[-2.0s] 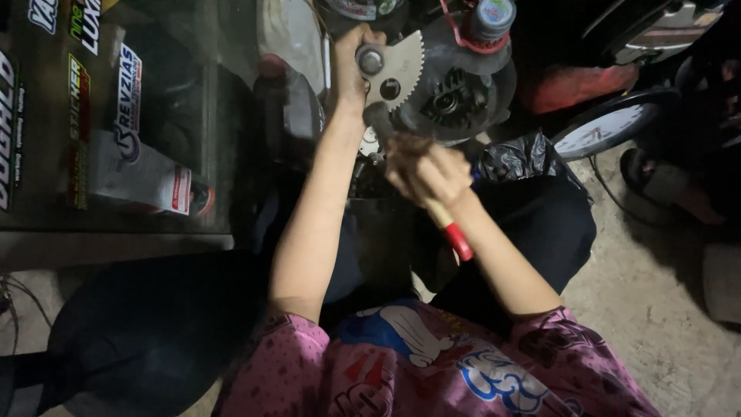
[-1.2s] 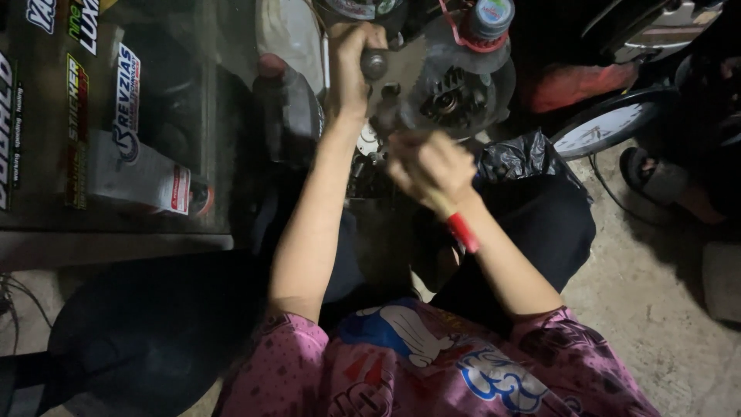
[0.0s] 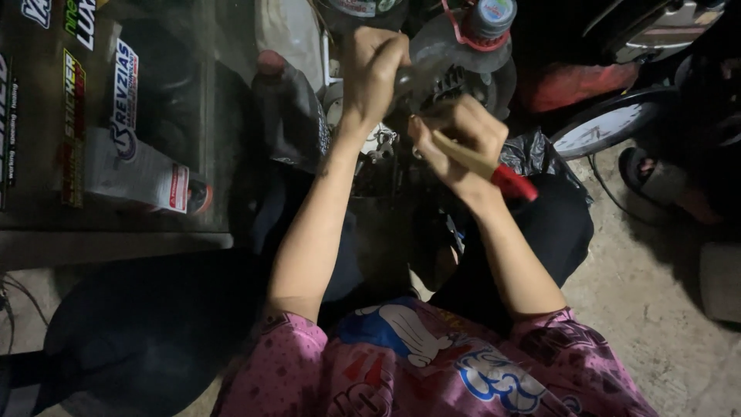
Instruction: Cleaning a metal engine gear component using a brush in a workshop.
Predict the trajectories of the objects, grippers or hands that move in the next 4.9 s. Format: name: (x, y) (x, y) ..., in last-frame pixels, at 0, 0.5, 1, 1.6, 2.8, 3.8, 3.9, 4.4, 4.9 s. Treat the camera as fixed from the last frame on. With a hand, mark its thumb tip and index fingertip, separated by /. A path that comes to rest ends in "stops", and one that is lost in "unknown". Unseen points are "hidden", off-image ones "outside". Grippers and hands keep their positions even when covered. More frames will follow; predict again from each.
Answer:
metal sector gear with shaft: (406, 83) (415, 87) (410, 82) (406, 76) (377, 56) (383, 68) (388, 61) (397, 66) (408, 92)
wooden paintbrush with red tip: (465, 156) (473, 144) (486, 119) (487, 122) (442, 136) (509, 53) (536, 32) (542, 64) (494, 85)
left hand: (404, 44)/(390, 76) (408, 49)/(403, 85) (407, 45)/(392, 75) (393, 42)/(385, 72) (352, 30)/(348, 38) (375, 23)/(358, 38) (373, 19)/(358, 34) (385, 27)/(374, 36) (417, 55)/(409, 66)
right hand: (417, 118)/(429, 133) (428, 105)/(437, 123) (460, 89)/(472, 109) (447, 93)/(456, 108) (393, 116)/(414, 122) (448, 33)/(469, 39) (470, 9)/(492, 18) (493, 35)/(503, 44) (440, 85)/(440, 99)

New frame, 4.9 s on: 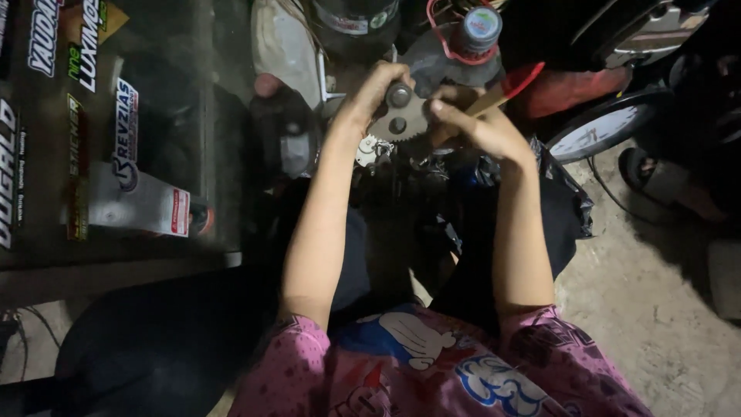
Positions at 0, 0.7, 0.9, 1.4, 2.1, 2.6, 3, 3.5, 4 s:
metal sector gear with shaft: (401, 112) (441, 52) (434, 54) (384, 57) (401, 76) (400, 77) (401, 73) (403, 68) (392, 70)
wooden paintbrush with red tip: (483, 104) (494, 92) (484, 97) (547, 107) (510, 109) (495, 112) (490, 117) (477, 129) (508, 116)
left hand: (408, 76)/(400, 88) (408, 41)/(404, 25) (413, 39)/(381, 51) (350, 27)/(339, 37) (379, 31)/(386, 69) (377, 31)/(380, 80) (374, 28)/(377, 79) (388, 36)/(390, 80) (366, 28)/(370, 78)
right hand: (430, 106)/(432, 118) (462, 62)/(448, 57) (447, 67)/(433, 53) (546, 66)/(515, 71) (489, 72)/(490, 71) (473, 75)/(476, 78) (470, 79)/(473, 77) (453, 84)/(454, 91) (478, 70)/(483, 84)

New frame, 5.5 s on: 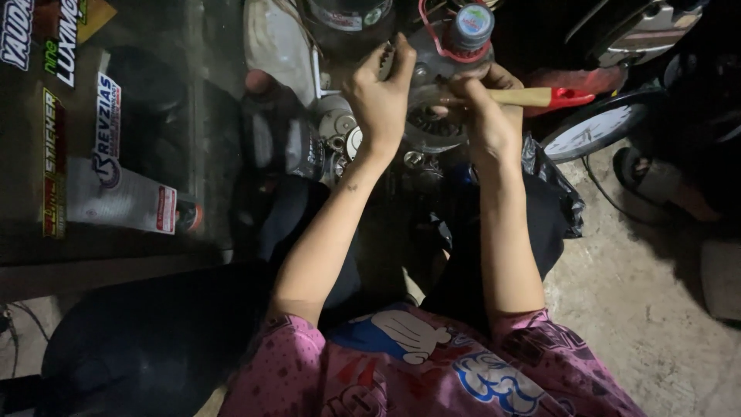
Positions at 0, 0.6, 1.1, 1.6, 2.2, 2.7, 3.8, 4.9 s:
metal sector gear with shaft: (394, 65) (392, 66) (405, 72) (418, 85) (417, 87) (416, 91) (426, 88) (423, 103)
wooden paintbrush with red tip: (500, 97) (530, 88) (539, 93) (557, 93) (575, 103) (551, 104) (521, 92) (566, 85)
left hand: (400, 41)/(403, 72) (389, 35)/(392, 67) (406, 43)/(409, 70) (416, 46)/(414, 73) (413, 45)/(404, 84) (421, 50)/(414, 87) (411, 51)/(424, 88) (397, 53)/(400, 73)
right hand: (455, 78)/(455, 80) (506, 62)/(508, 69) (518, 51)/(527, 70) (541, 63)/(547, 68) (568, 66)/(536, 73) (541, 76)/(546, 67) (501, 69)/(508, 77) (563, 57)/(541, 67)

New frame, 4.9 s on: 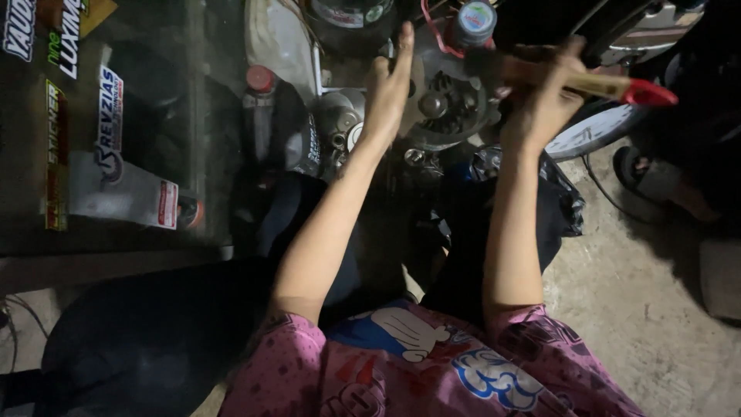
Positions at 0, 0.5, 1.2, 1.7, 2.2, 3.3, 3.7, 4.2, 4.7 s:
metal sector gear with shaft: (424, 98) (402, 77) (376, 79) (372, 75) (371, 81) (368, 75) (368, 83) (363, 81) (369, 88)
wooden paintbrush with red tip: (567, 79) (519, 101) (444, 166) (426, 167) (443, 149) (462, 127) (459, 132) (465, 143) (477, 127)
left hand: (397, 47)/(400, 68) (374, 48)/(389, 11) (338, 28)/(363, 39) (340, 35)/(359, 36) (380, 43)/(384, 58) (372, 40)/(379, 48) (377, 42)/(423, 15) (377, 38)/(410, 22) (384, 51)/(406, 44)
right hand: (564, 50)/(542, 61) (500, 70)/(498, 86) (435, 125)/(404, 133) (413, 124)/(386, 131) (421, 111)/(404, 132) (433, 94)/(434, 120) (437, 95)/(436, 101) (432, 104)/(415, 135) (459, 87)/(445, 115)

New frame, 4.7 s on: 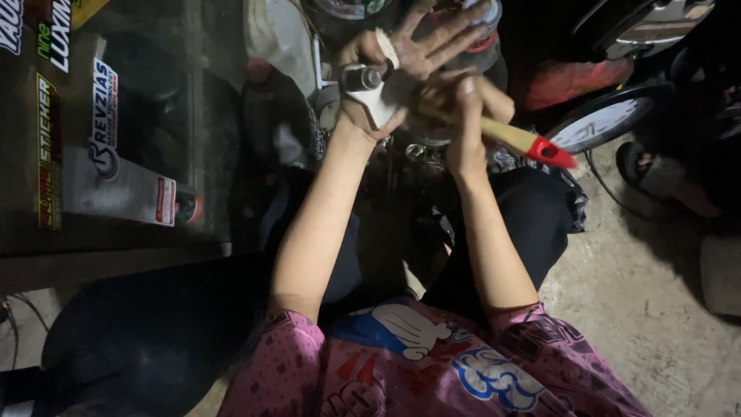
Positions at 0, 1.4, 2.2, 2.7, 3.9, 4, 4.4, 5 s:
metal sector gear with shaft: (373, 83) (406, 86) (439, 97) (427, 72) (425, 57) (423, 54) (426, 62) (430, 72)
wooden paintbrush with red tip: (484, 125) (500, 96) (499, 79) (543, 97) (486, 117) (487, 115) (497, 119) (567, 111)
left hand: (390, 46)/(412, 39) (419, 51)/(431, 65) (442, 54)/(458, 55) (399, 33)/(427, 41) (392, 32)/(402, 13) (393, 31)/(404, 15) (406, 30)/(422, 19) (405, 28)/(443, 27)
right hand: (466, 84)/(451, 113) (441, 80)/(438, 58) (459, 67)/(469, 89) (506, 60)/(522, 64) (464, 66)/(444, 85) (459, 67)/(443, 87) (483, 69)/(467, 95) (570, 67)/(557, 72)

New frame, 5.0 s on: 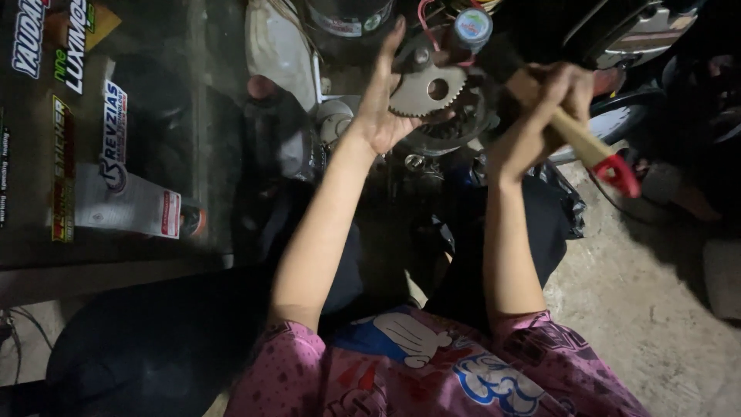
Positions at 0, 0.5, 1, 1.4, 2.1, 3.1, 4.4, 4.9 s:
metal sector gear with shaft: (426, 85) (430, 88) (436, 104) (432, 104) (429, 100) (424, 87) (438, 87) (436, 81)
wooden paintbrush with red tip: (558, 118) (549, 115) (535, 126) (535, 119) (568, 111) (557, 95) (573, 100) (594, 122)
left hand: (400, 44)/(437, 41) (443, 108)/(435, 76) (445, 129)/(447, 117) (447, 121)/(449, 88) (432, 104)/(451, 76) (404, 83)/(434, 37) (427, 83)/(446, 45) (444, 87)/(434, 37)
right hand: (559, 76)/(546, 81) (528, 68)/(515, 95) (502, 89)/(484, 95) (499, 88)/(484, 95) (510, 90)/(517, 104) (533, 61)/(519, 81) (567, 70)/(528, 82) (577, 83)/(550, 86)

